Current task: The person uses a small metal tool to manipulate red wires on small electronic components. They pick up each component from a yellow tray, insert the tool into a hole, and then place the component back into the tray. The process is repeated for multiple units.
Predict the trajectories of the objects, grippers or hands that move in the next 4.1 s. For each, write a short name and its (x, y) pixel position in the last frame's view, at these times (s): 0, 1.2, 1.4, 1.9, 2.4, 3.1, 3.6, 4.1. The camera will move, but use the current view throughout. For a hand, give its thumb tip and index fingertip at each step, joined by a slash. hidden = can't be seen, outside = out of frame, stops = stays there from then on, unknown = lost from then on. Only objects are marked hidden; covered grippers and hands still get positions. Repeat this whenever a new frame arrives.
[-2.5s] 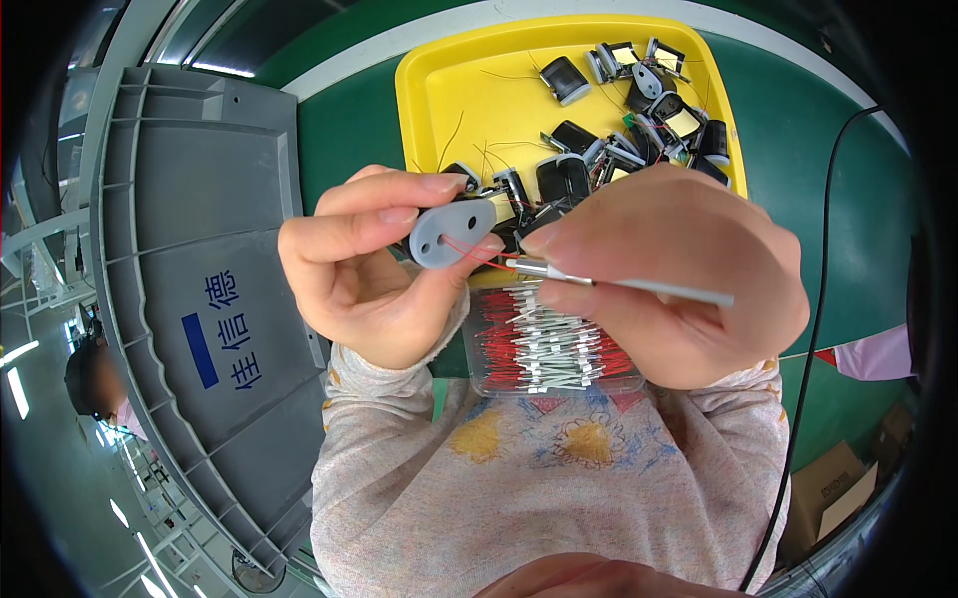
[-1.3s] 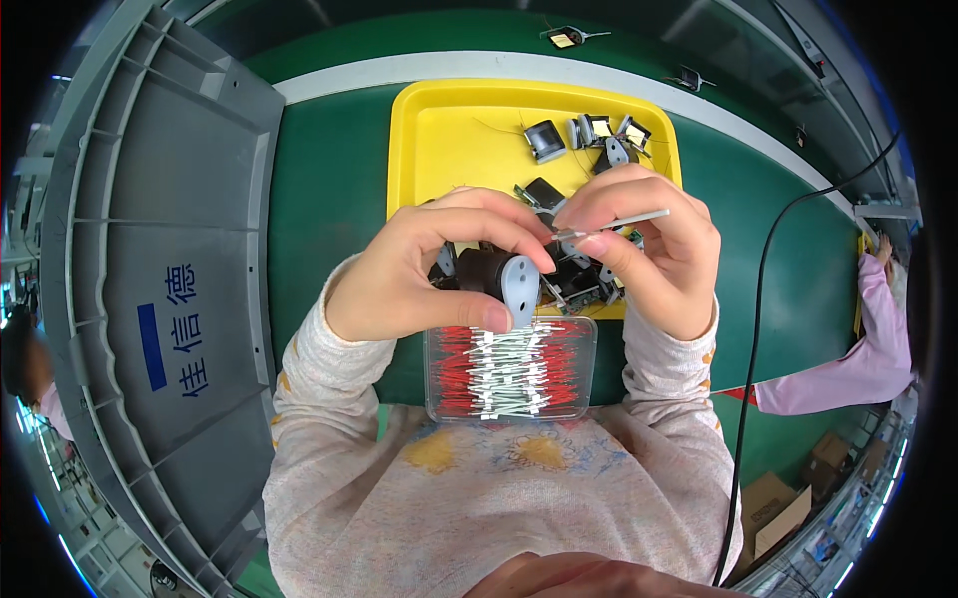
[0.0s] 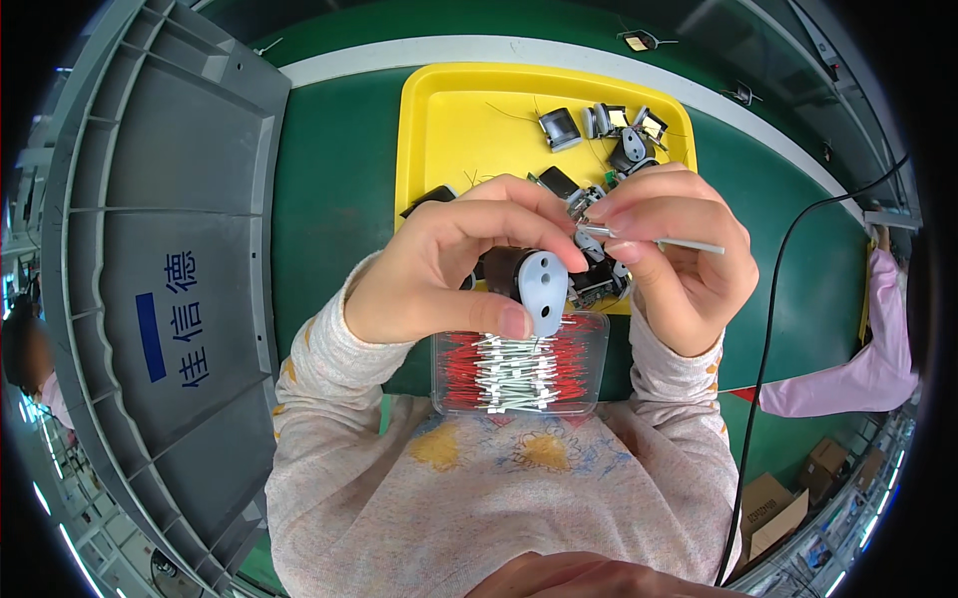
black component with gray oval cap: (527, 286) (526, 237) (516, 230) (511, 254) (504, 249) (500, 247) (496, 246) (491, 252)
thin metal rod with red wires: (636, 238) (738, 220) (688, 254) (616, 313) (608, 317) (579, 302) (573, 305) (580, 253)
left hand: (528, 351)/(575, 263) (539, 292)/(548, 210) (537, 274)/(522, 192) (534, 282)/(486, 214) (523, 261)/(476, 219) (525, 272)/(471, 211) (520, 272)/(468, 210) (531, 279)/(513, 206)
right hand: (600, 238)/(617, 216) (707, 222)/(738, 198) (657, 258)/(704, 229) (571, 310)/(627, 294) (576, 319)/(630, 294) (558, 301)/(623, 307) (558, 310)/(608, 310) (570, 258)/(580, 231)

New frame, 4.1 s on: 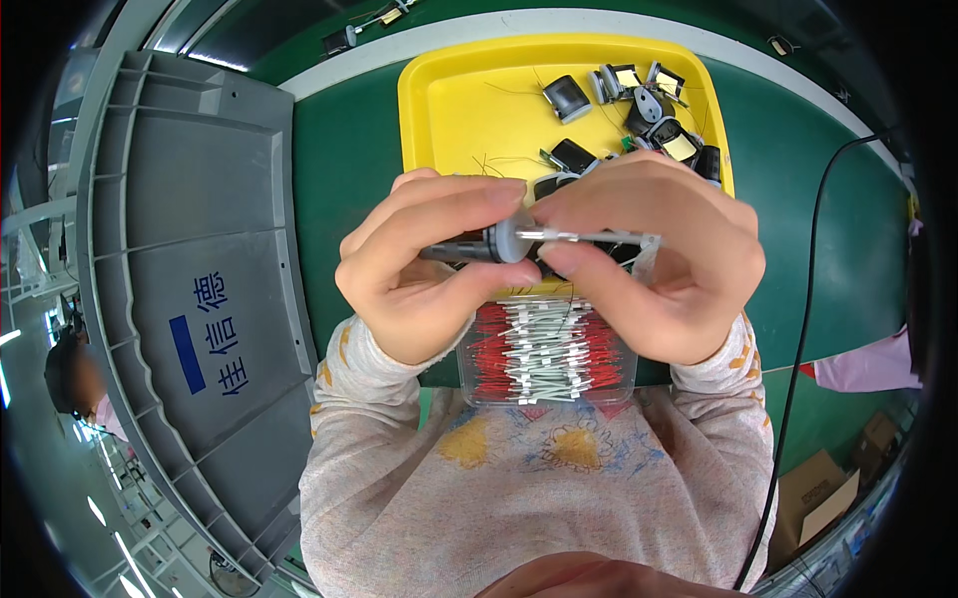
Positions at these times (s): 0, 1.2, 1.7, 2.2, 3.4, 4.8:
black component with gray oval cap: (482, 244) (471, 220) (487, 190) (517, 183) hidden hidden
thin metal rod with red wires: (576, 236) (541, 202) (575, 169) (557, 115) hidden hidden
black component with gray oval cap: (566, 99) (566, 99) (566, 99) (566, 99) hidden (472, 175)
thin metal rod with red wires: hidden hidden hidden hidden (585, 313) (570, 290)
left hand: (534, 267)/(494, 193) (527, 248)/(468, 166) (516, 229)/(467, 164) (532, 190)/(496, 124) (526, 80)/(537, 42) (509, 198)/(487, 106)
right hand: (569, 242)/(569, 212) (571, 218)/(570, 186) (610, 177)/(599, 121) (549, 167)/(551, 121) (606, 339)/(599, 326) (585, 319)/(564, 273)

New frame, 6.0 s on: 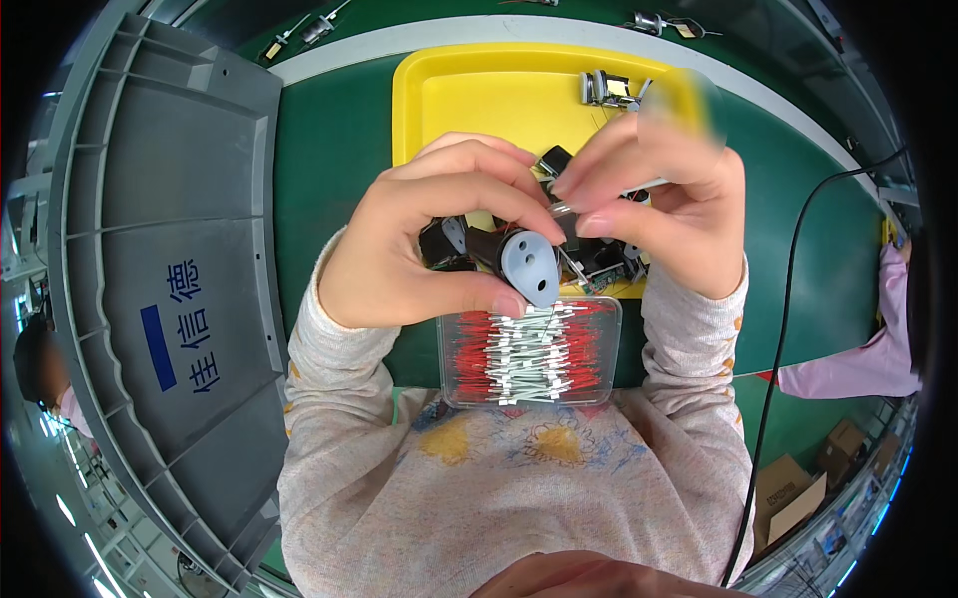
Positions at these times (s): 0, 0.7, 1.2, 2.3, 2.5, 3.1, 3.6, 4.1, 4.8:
black component with gray oval cap: (516, 263) (515, 219) (502, 226) (501, 221) (501, 223) (502, 224) (501, 224) (510, 236) (508, 241)
thin metal rod with red wires: (606, 197) (651, 257) (614, 300) (595, 291) (593, 295) (612, 282) (587, 300) (604, 310) (609, 318)
left hand: (510, 334)/(534, 242) (519, 233)/(497, 173) (522, 240)/(475, 179) (508, 229)/(475, 185) (508, 227)/(473, 186) (506, 224)/(479, 188) (499, 226)/(476, 189) (511, 239)/(483, 194) (502, 237)/(483, 203)
right hand: (589, 219)/(586, 166) (611, 315)/(709, 251) (578, 345)/(684, 305) (556, 321)/(644, 290) (558, 321)/(644, 276) (569, 304)/(665, 241) (549, 328)/(659, 298) (564, 366)/(617, 289) (560, 363)/(628, 290)

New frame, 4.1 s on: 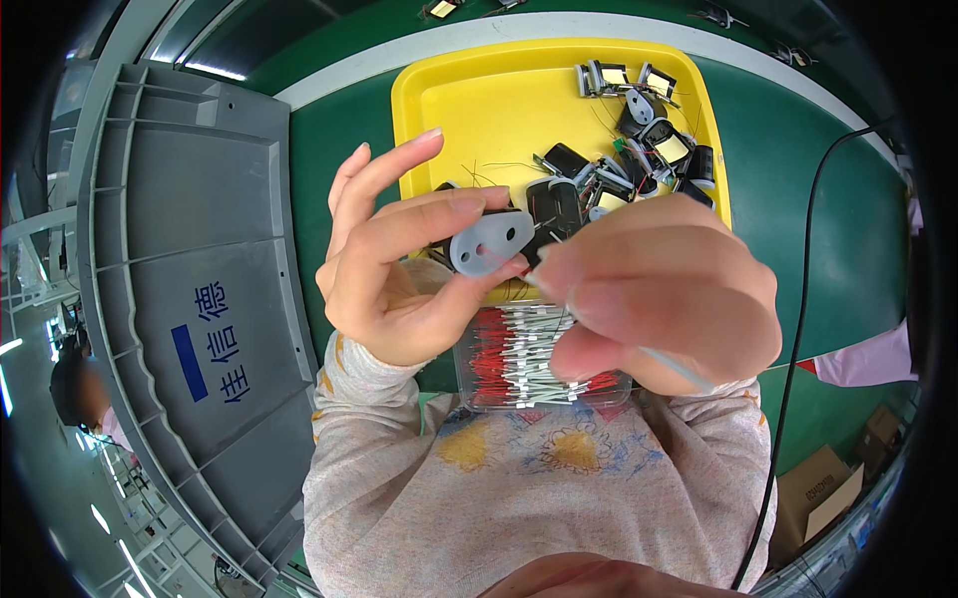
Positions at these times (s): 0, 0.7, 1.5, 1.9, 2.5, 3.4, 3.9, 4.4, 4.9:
thin metal rod with red wires: (576, 311) (577, 319) (555, 312) (560, 315) (558, 314) (569, 304) (612, 269) (612, 266) (595, 286)
left hand: (501, 244)/(458, 205) (492, 243)/(459, 213) (488, 238)/(454, 213) (488, 236)/(460, 211) (491, 243)/(455, 213) (498, 241)/(460, 211) (504, 248)/(479, 216) stops
right hand: (545, 368)/(580, 289) (537, 366)/(585, 291) (529, 361)/(576, 307) (533, 360)/(574, 298) (526, 361)/(572, 312) (533, 342)/(573, 279) (556, 311)/(584, 235) (559, 312)/(587, 243) (561, 327)/(581, 251)

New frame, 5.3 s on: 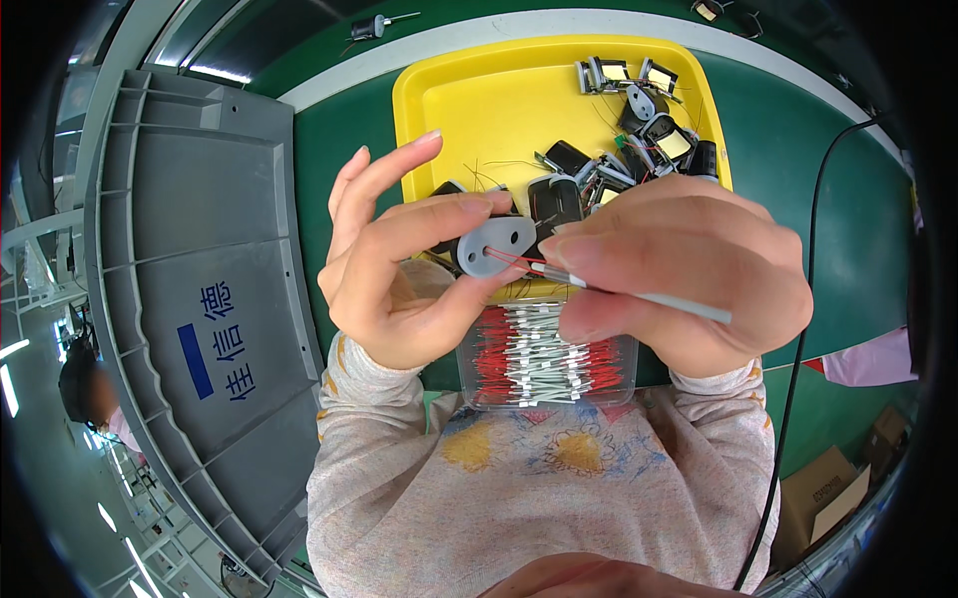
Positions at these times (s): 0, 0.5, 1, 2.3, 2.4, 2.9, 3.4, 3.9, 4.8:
black component with gray oval cap: (494, 245) (492, 252) (427, 272) (411, 215) (427, 209) (471, 214) (476, 193) (430, 16) hidden
thin metal rod with red wires: (599, 289) (577, 312) (486, 267) (484, 196) (496, 190) (481, 140) (464, 114) outside hidden
black component with gray oval cap: (584, 76) (584, 76) (584, 76) (584, 76) (584, 76) (584, 76) (584, 76) (584, 76) (481, 190)
left hand: (502, 251)/(472, 211) (500, 258)/(468, 212) (516, 299)/(468, 212) (504, 232)/(485, 152) (517, 228)/(494, 153) (529, 214)/(502, 157) (509, 187)/(488, 132) (442, 3)/outside (496, 119)/(487, 93)
right hand: (556, 335)/(577, 251) (541, 331)/(545, 265) (566, 272)/(555, 231) (548, 197)/(550, 177) (549, 189)/(551, 174) (513, 168)/(522, 150) (537, 139)/(527, 116) (810, 205)/(809, 139) (581, 335)/(571, 320)

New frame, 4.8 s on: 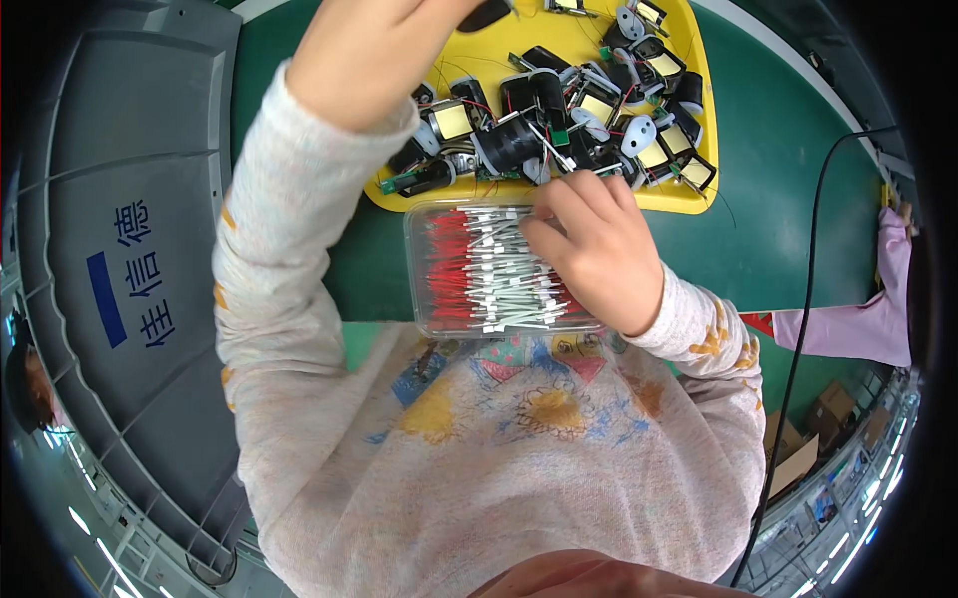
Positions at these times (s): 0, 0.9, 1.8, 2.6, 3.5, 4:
black component with gray oval cap: (485, 13) (430, 22) (505, 118) (472, 71) (452, 70) (439, 63)
thin metal rod with red wires: hidden hidden (588, 1) (700, 74) (542, 166) (564, 124)
left hand: outside (465, 68)/outside (510, 186)/(537, 95) (505, 125)/(476, 29) (445, 106)/(414, 20) (424, 98)/(412, 12)
right hand: (556, 252)/(544, 234) (508, 276)/(499, 253) (589, 8)/outside (649, 92)/(706, 33) (560, 203)/(586, 184) (562, 159)/(619, 117)

